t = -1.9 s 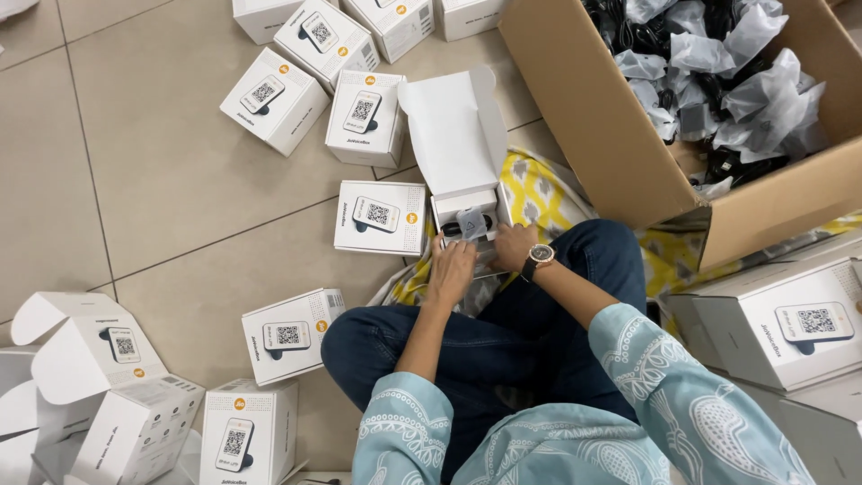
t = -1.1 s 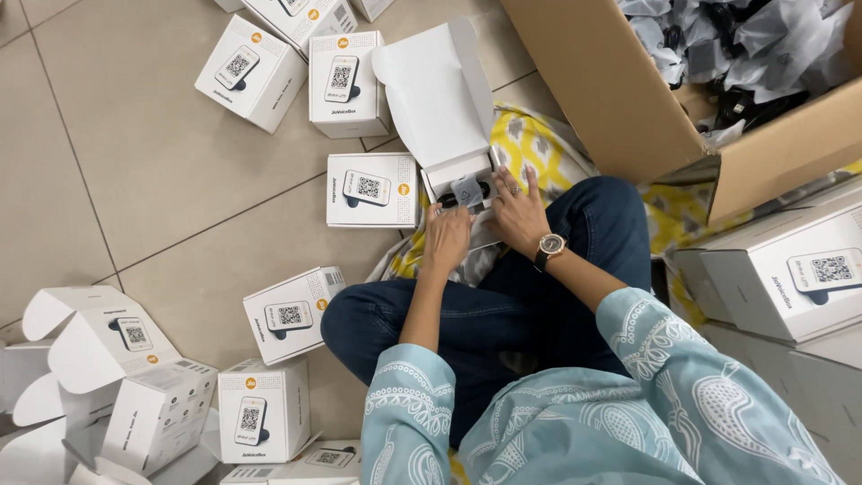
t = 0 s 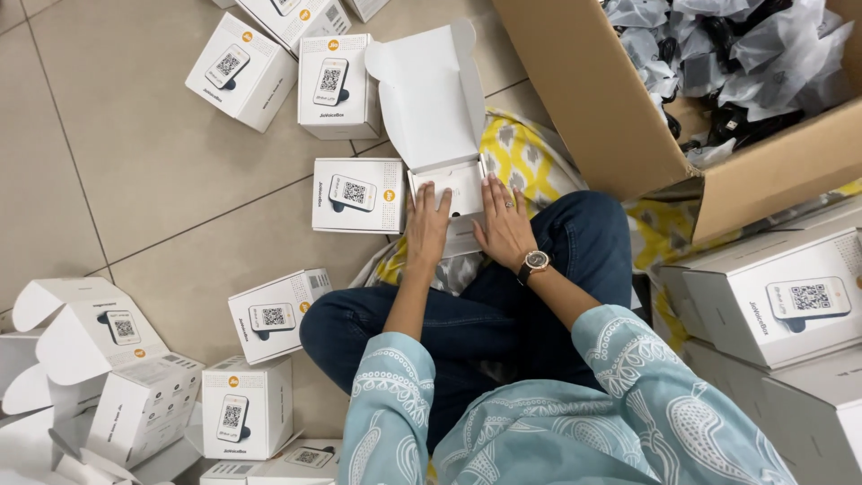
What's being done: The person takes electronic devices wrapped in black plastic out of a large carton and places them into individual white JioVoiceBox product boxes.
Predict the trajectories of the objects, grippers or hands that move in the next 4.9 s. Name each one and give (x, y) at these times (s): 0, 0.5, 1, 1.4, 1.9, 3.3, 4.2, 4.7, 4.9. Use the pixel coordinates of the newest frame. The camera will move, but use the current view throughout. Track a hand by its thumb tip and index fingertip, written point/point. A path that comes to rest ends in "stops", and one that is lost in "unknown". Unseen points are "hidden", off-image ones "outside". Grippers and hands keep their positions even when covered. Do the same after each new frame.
white JioVoiceBox product box: (448, 195) (453, 194) (451, 192) (469, 204) (472, 210) (463, 196) stops
left hand: (447, 218)/(448, 190) (443, 159)/(418, 140) (434, 193)/(409, 169) (447, 232)/(436, 216) (450, 239)/(439, 220) (459, 234)/(417, 201) (473, 247)/(450, 232) (476, 251)/(449, 233) (477, 254)/(452, 228)
right hand: (475, 224)/(489, 180) (476, 221)/(496, 176) (475, 221)/(496, 177) (498, 217)/(502, 209) (505, 224)/(502, 215) (480, 227)/(494, 172) (476, 230)/(511, 215) (477, 232)/(512, 223) (477, 232)/(512, 222)

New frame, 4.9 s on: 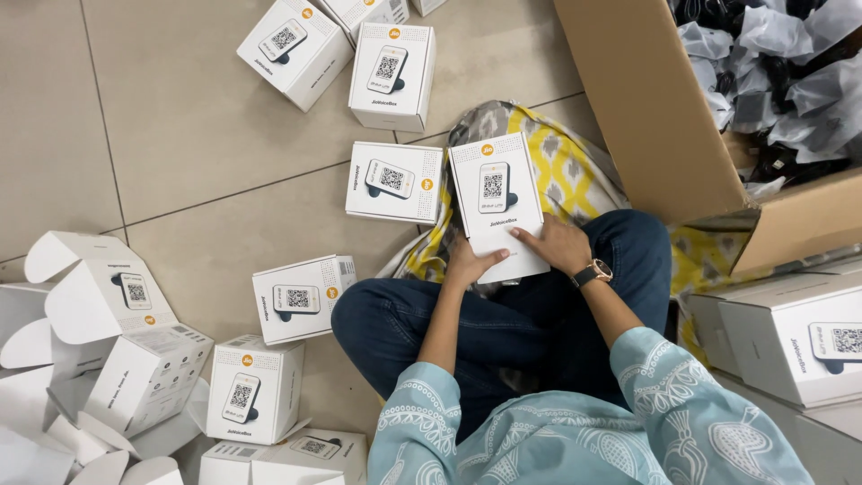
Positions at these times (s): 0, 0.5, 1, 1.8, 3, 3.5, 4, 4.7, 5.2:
white JioVoiceBox product box: (497, 199) (494, 192) (497, 192) (485, 191) (811, 357) stops
white JioVoiceBox product box: (393, 182) (393, 182) (393, 182) (393, 182) (393, 182) (393, 182) (394, 183) (399, 183) (533, 203)
left hand: (508, 255)/(484, 226) (501, 252)/(468, 223) (491, 249)/(460, 233) (472, 218)/(454, 223) (826, 371)/(809, 323) (702, 337)/(696, 285) (393, 199)/(358, 190) (392, 195)/(350, 187) (503, 241)/(491, 237)
right hand: (513, 233)/(546, 227) (517, 240)/(530, 214) (515, 251)/(532, 215) (514, 246)/(537, 216) (838, 419)/outside (763, 363)/(766, 356) (479, 255)/(485, 227) (447, 199)/(458, 179) (571, 176)/(576, 179)

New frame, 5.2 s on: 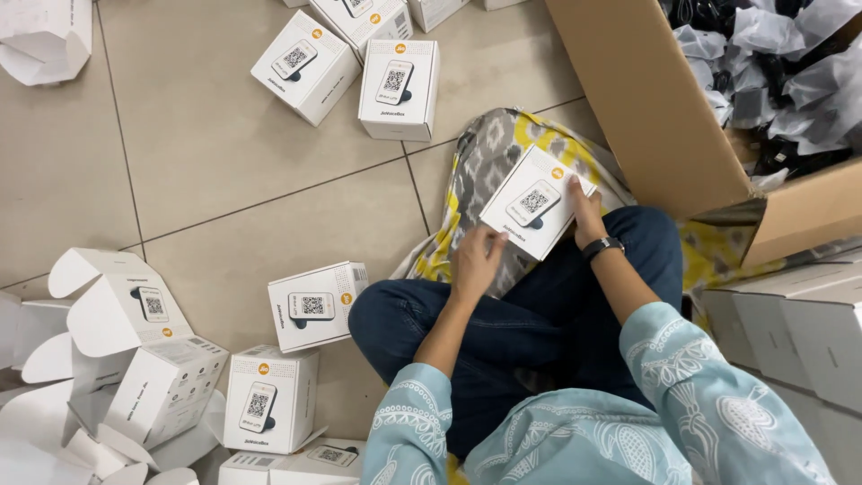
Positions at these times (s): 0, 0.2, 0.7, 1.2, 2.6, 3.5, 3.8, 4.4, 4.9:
white JioVoiceBox product box: (537, 202) (534, 202) (508, 186) (509, 189) (484, 199) (502, 214) (495, 207) stops
left hand: (510, 237)/(499, 234) (504, 229)/(487, 230) (484, 212)/(465, 208) (483, 214)/(476, 215) (500, 227)/(505, 217) (535, 211)/(516, 191) (504, 198)/(486, 172) (489, 235)/(494, 183) (487, 219)/(494, 178)
right hand: (573, 175)/(578, 179) (565, 179)/(577, 180) (559, 187)/(557, 186) (566, 183)/(544, 191) (502, 273)/(502, 255) (499, 258)/(490, 246) (493, 268)/(501, 226) (487, 270)/(499, 260) (485, 268)/(496, 257)

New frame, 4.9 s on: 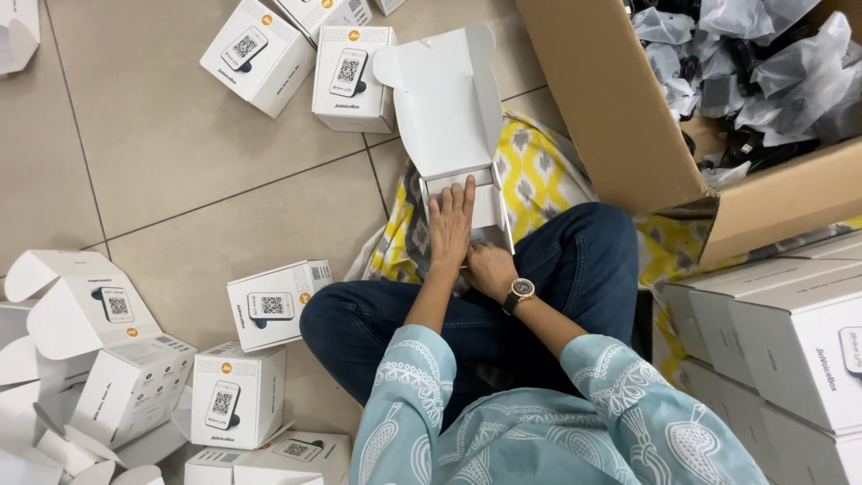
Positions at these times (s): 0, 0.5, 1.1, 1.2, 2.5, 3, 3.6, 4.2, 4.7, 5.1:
plastic-wrapped adapter with black cable: hidden hidden hidden hidden outside outside (716, 7) (683, 34) (653, 79) (450, 216)
left hand: (462, 219)/(466, 178) (469, 231)/(473, 212) (461, 237)/(466, 226) (459, 238)/(466, 223) (688, 184)/(694, 124) (672, 181)/(697, 125) (672, 188)/(697, 129) (670, 195)/(698, 135) (580, 186)/(569, 165) (410, 210)/(423, 204)
right hand: (461, 270)/(472, 258) (465, 269)/(476, 267) (464, 275)/(473, 268) (464, 275)/(475, 271) (706, 55)/(724, 49) (654, 67)/(695, 53) (696, 23)/(711, 16) (665, 51)/(717, 14) (652, 85)/(665, 83) (461, 201)/(469, 190)

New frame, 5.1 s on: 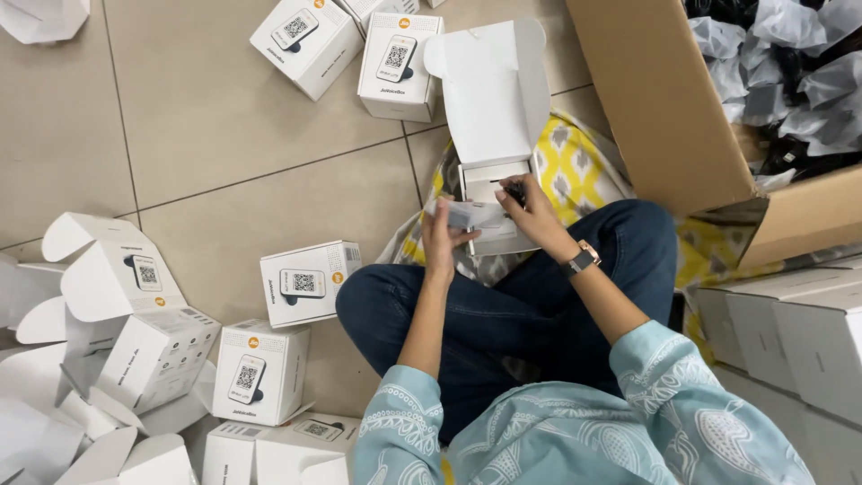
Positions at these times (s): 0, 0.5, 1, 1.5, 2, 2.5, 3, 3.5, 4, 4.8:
plastic-wrapped adapter with black cable: (482, 210) (446, 212) (490, 200) (486, 200) (489, 224) (506, 198) (495, 210) (481, 214) (471, 199) (499, 195)
left hand: (448, 200)/(458, 196) (428, 216)/(420, 204) (507, 236)/(468, 199) (484, 229)/(475, 210) (488, 232)/(454, 201) (514, 244)/(507, 220) (512, 242)/(483, 200) (493, 232)/(457, 206) (467, 208)/(457, 193) (493, 210)/(486, 183)
right hand: (498, 195)/(505, 185) (491, 196)/(487, 191) (501, 195)/(488, 204) (490, 215)/(483, 213) (507, 229)/(481, 207) (519, 186)/(505, 191) (494, 214)/(494, 204) (508, 192)/(507, 181) (511, 227)/(515, 208) (508, 227)/(516, 211)

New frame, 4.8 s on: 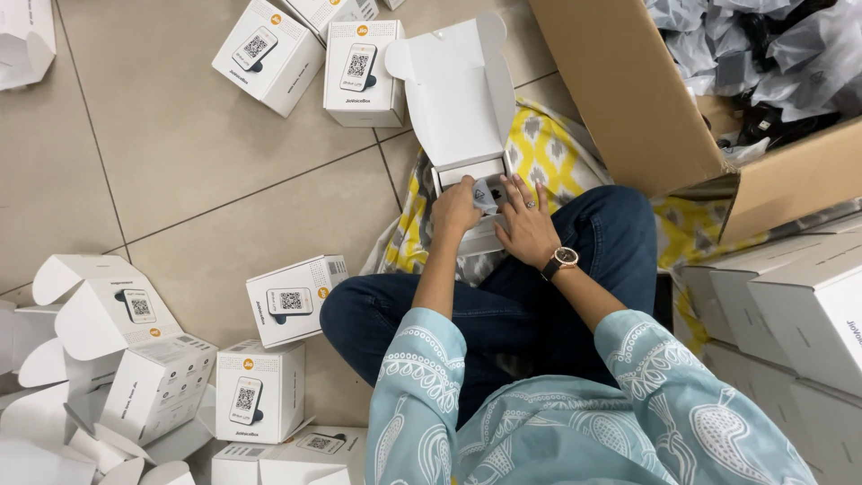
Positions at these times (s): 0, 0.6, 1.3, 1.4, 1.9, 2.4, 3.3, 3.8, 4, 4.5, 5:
left hand: (480, 210)/(471, 184) (469, 207)/(471, 186) (463, 200)/(458, 181) (464, 200)/(459, 181) (476, 231)/(465, 222) (468, 222)/(463, 221) (470, 221)/(465, 225) (466, 202)/(462, 207) (465, 199)/(460, 202) (478, 226)/(480, 194) (479, 194)/(458, 174)
right hand: (496, 226)/(502, 209) (495, 225)/(502, 211) (495, 225)/(501, 212) (495, 225)/(501, 211) (491, 227)/(497, 214) (484, 236)/(497, 217) (477, 244)/(502, 211) (475, 212)/(497, 192) (490, 226)/(511, 177) (498, 233)/(512, 181) (495, 232)/(511, 180)

